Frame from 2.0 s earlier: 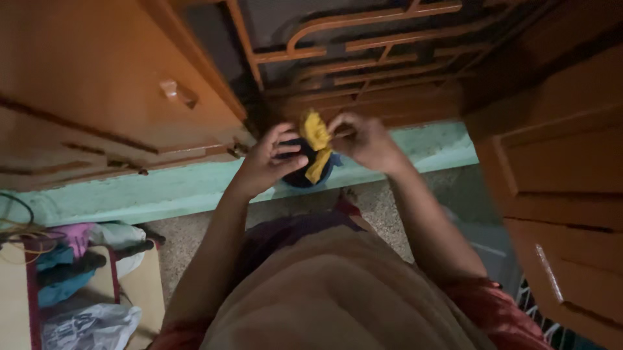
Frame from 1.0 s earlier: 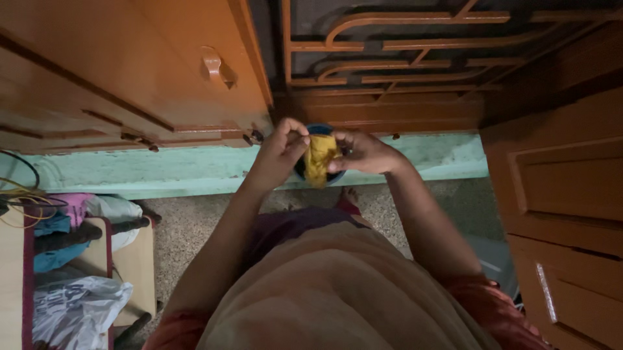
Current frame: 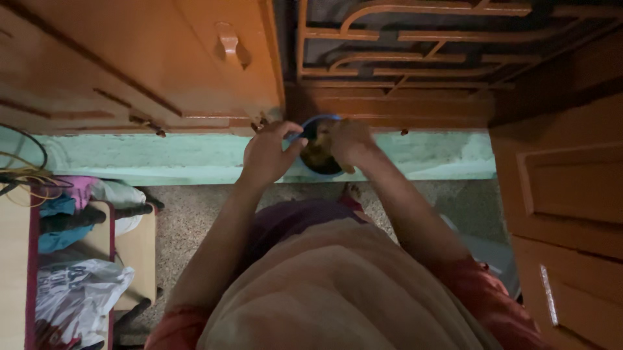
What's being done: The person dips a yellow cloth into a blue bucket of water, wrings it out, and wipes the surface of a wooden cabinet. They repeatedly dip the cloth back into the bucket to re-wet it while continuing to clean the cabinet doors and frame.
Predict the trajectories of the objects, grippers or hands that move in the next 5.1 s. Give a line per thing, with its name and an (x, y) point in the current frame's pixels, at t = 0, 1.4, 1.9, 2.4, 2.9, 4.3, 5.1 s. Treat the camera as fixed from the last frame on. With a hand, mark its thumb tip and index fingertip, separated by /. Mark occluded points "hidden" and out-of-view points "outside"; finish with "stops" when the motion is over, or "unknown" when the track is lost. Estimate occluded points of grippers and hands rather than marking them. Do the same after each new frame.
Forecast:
yellow cloth: (321, 152) hidden (324, 153) (322, 135) (328, 142) (317, 143) (332, 139)
left hand: (305, 141)/(299, 130) (303, 164)/(306, 154) (304, 166)/(305, 158) (308, 153)/(304, 125) (316, 151)/(312, 137) (321, 143)/(317, 130) (321, 127)/(325, 127)
right hand: (333, 155)/(326, 139) (316, 145)/(316, 141) (320, 138)/(322, 139) (328, 110)/(322, 114) (348, 131)/(343, 127) (341, 133)/(339, 110) (325, 135)/(313, 136)

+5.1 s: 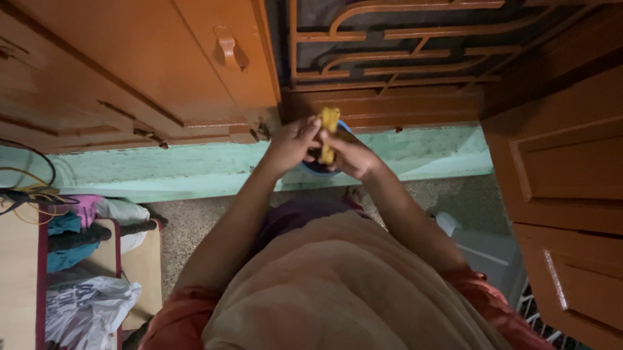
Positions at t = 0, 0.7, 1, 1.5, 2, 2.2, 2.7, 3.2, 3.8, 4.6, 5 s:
yellow cloth: (329, 134) hidden hidden hidden (314, 141) (320, 132) (333, 129) (367, 115) (396, 139) (445, 144) (500, 228)
left hand: (318, 122)/(322, 123) (326, 115)/(314, 123) (317, 116)/(308, 135) (311, 123)/(304, 138) (312, 122)/(304, 135) (322, 115)/(303, 121) (322, 125)/(324, 113) (297, 120)/(299, 123) (314, 116)/(322, 118) (370, 96)/(380, 110) (507, 246)/(536, 204)
right hand: (322, 129)/(310, 132) (306, 150)/(307, 134) (303, 145)/(310, 137) (312, 144)/(322, 142) (315, 146)/(324, 141) (314, 149)/(321, 130) (352, 131)/(349, 130) (454, 87)/(454, 91) (498, 143)/(498, 139) (544, 211)/(545, 205) (493, 258)/(496, 250)

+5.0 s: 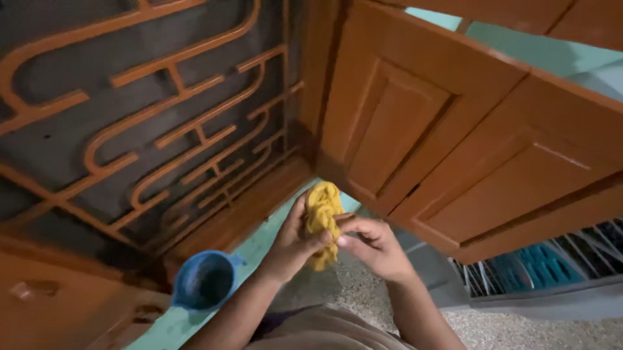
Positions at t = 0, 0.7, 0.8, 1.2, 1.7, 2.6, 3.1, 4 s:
yellow cloth: (323, 222) (432, 217) (434, 213) (447, 227) (417, 231) outside outside (621, 222)
brown wooden bifold door: (456, 151) (456, 151) (456, 151) (456, 151) (456, 151) (398, 187) (384, 181) (391, 186)
left hand: (321, 232)/(321, 194) (443, 222)/(434, 192) (447, 239)/(450, 209) (456, 238)/(443, 228) (429, 181)/(434, 164) (486, 167)/(484, 111) (470, 162)/(464, 112) (424, 144)/(421, 87)
right hand: (346, 238)/(342, 233) (458, 213)/(410, 206) (458, 217)/(417, 210) (457, 218)/(433, 207) (432, 230)/(419, 214) outside outside (619, 236)/outside

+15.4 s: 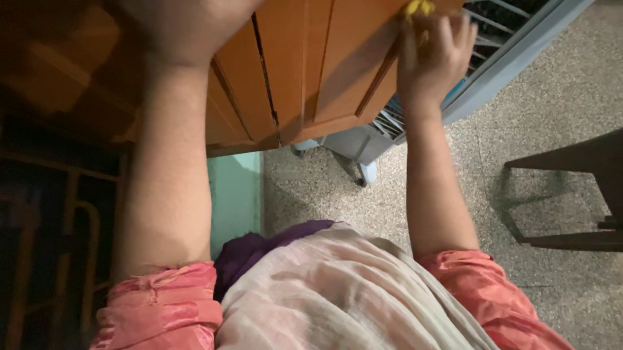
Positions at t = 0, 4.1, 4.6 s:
yellow cloth: (420, 12) (353, 115) (332, 120)
right hand: (410, 21)/(419, 29) (353, 125)/(351, 109) (343, 135)/(336, 114)

